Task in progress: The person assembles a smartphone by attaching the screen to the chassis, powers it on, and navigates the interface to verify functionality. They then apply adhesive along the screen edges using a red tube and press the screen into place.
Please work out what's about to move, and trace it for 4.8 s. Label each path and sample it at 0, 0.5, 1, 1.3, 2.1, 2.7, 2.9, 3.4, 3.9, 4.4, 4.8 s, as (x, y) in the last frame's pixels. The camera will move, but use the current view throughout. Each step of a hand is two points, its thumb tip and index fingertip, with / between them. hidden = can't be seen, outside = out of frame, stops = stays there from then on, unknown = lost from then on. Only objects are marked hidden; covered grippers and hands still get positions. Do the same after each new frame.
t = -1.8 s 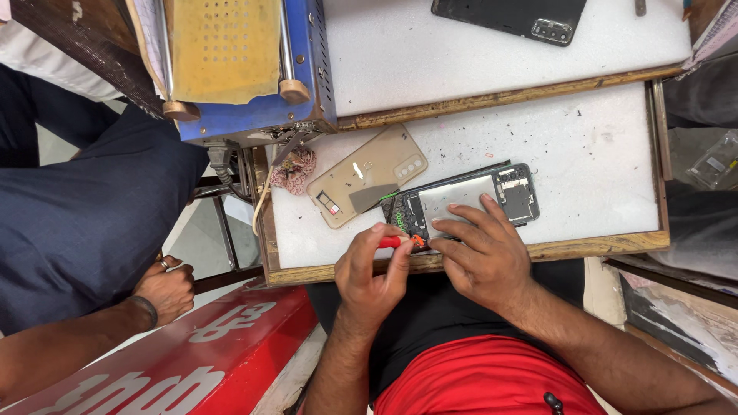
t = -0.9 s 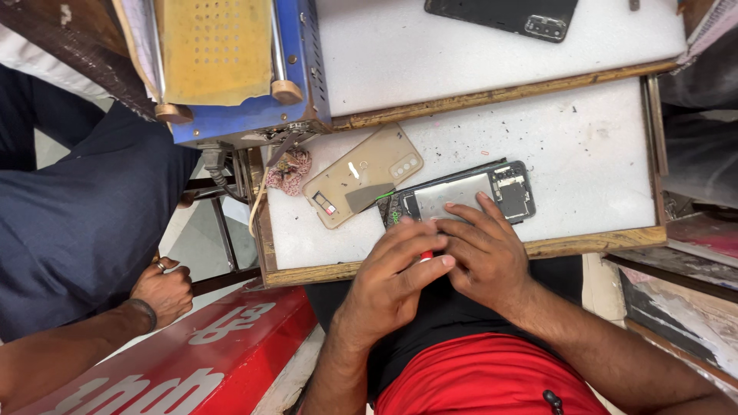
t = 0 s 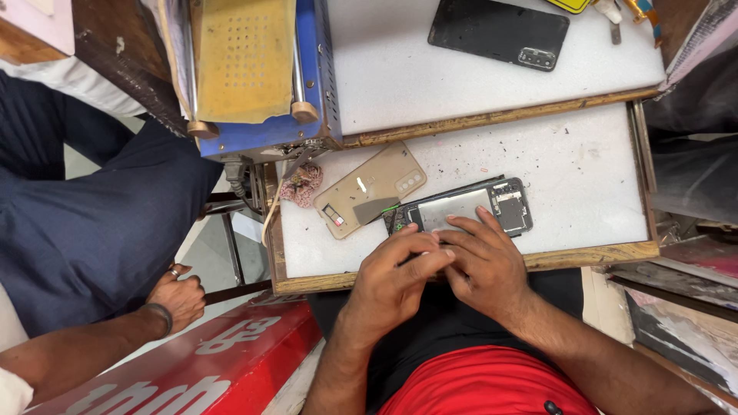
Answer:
red precision screwdriver with white cap and orange tip: hidden hidden hidden hidden (427, 252) (314, 231) (301, 211) (302, 196) (353, 237) (386, 240) (388, 240)
left hand: (438, 262)/(454, 247) (434, 259)/(442, 253) (434, 268)/(435, 253) (432, 264)/(442, 257) (435, 272)/(443, 259) (328, 229)/(281, 217) (315, 211)/(267, 199) (312, 195)/(269, 181) (365, 241)/(315, 218) (398, 246)/(354, 213) (401, 245)/(356, 214)

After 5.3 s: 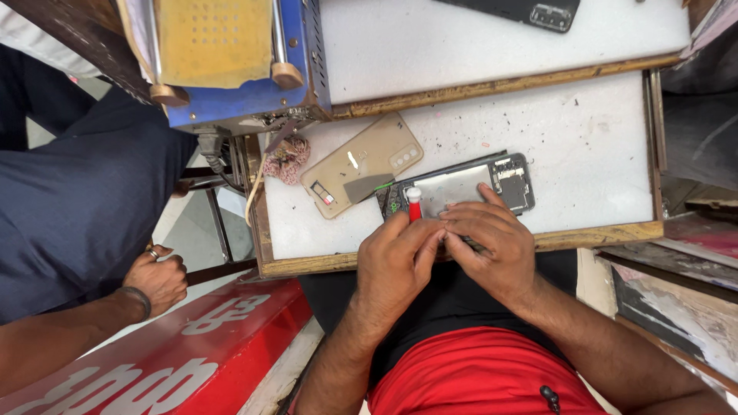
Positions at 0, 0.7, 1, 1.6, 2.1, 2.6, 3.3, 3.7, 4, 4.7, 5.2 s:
red precision screwdriver with white cap and orange tip: (415, 212) (380, 226) (401, 230) (398, 230) (399, 227) (375, 237) (383, 239) (391, 240) (389, 241) (408, 242) hidden
left hand: (442, 231)/(440, 221) (408, 229)/(400, 211) (428, 234)/(377, 214) (425, 232)/(374, 215) (425, 228)/(369, 209) (403, 231)/(348, 232) (413, 231)/(365, 233) (419, 235)/(375, 239) (418, 236)/(372, 238) (420, 253)/(433, 240) (419, 245)/(431, 224)

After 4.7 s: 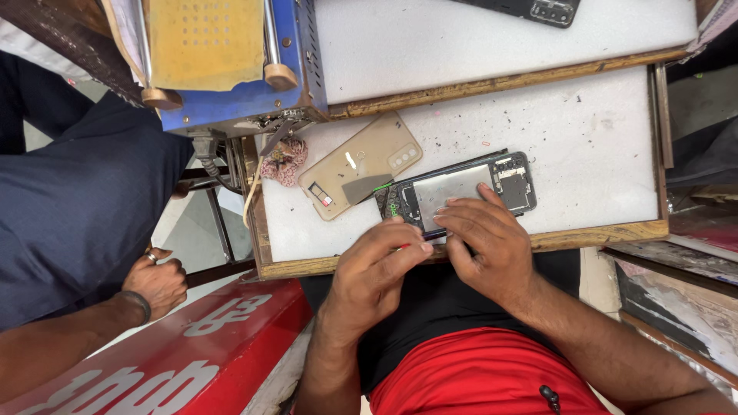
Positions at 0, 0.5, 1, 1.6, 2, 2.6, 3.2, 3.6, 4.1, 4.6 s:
red precision screwdriver with white cap and orange tip: (405, 246) hidden hidden hidden (418, 240) (308, 168) (331, 192) (392, 229) (413, 244) (375, 231)
left hand: (418, 256)/(430, 244) (416, 248)/(428, 227) (423, 255)/(429, 234) (424, 250)/(447, 239) (431, 246)/(451, 232) (327, 173)/(279, 151) (350, 195)/(291, 171) (411, 236)/(357, 203) (430, 241)/(396, 233) (392, 225)/(351, 217)
right hand: (456, 230)/(440, 219) (458, 230)/(444, 220) (459, 231)/(442, 218) (456, 232)/(443, 218) (454, 232)/(444, 220) (461, 230)/(445, 222) (451, 232)/(446, 219) (441, 234)/(447, 224) (444, 235)/(446, 230) (438, 236)/(438, 208)

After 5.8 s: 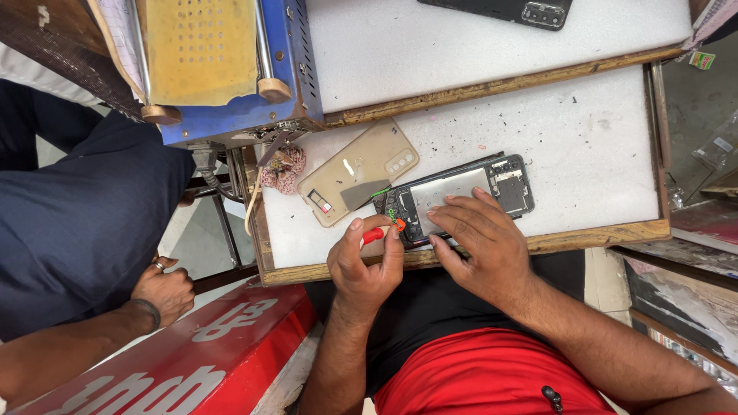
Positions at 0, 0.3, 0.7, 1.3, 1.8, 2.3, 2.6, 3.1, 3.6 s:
red precision screwdriver with white cap and orange tip: (377, 233) (394, 228) (399, 227) (406, 226) (404, 223) (402, 220) (388, 214) (396, 215) hidden
left hand: (395, 226)/(360, 219) (406, 225)/(385, 215) (413, 228)/(407, 215) (405, 235)/(404, 215) (413, 232)/(414, 216) (404, 228)/(408, 208) (407, 220)/(408, 201) (405, 219)/(400, 195) (414, 228)/(421, 206)
right hand: (433, 239)/(432, 216) (435, 237)/(432, 215) (437, 235)/(434, 213) (439, 236)/(434, 215) (438, 241)/(432, 219) (439, 251)/(434, 228) outside outside (516, 252)/(512, 236)

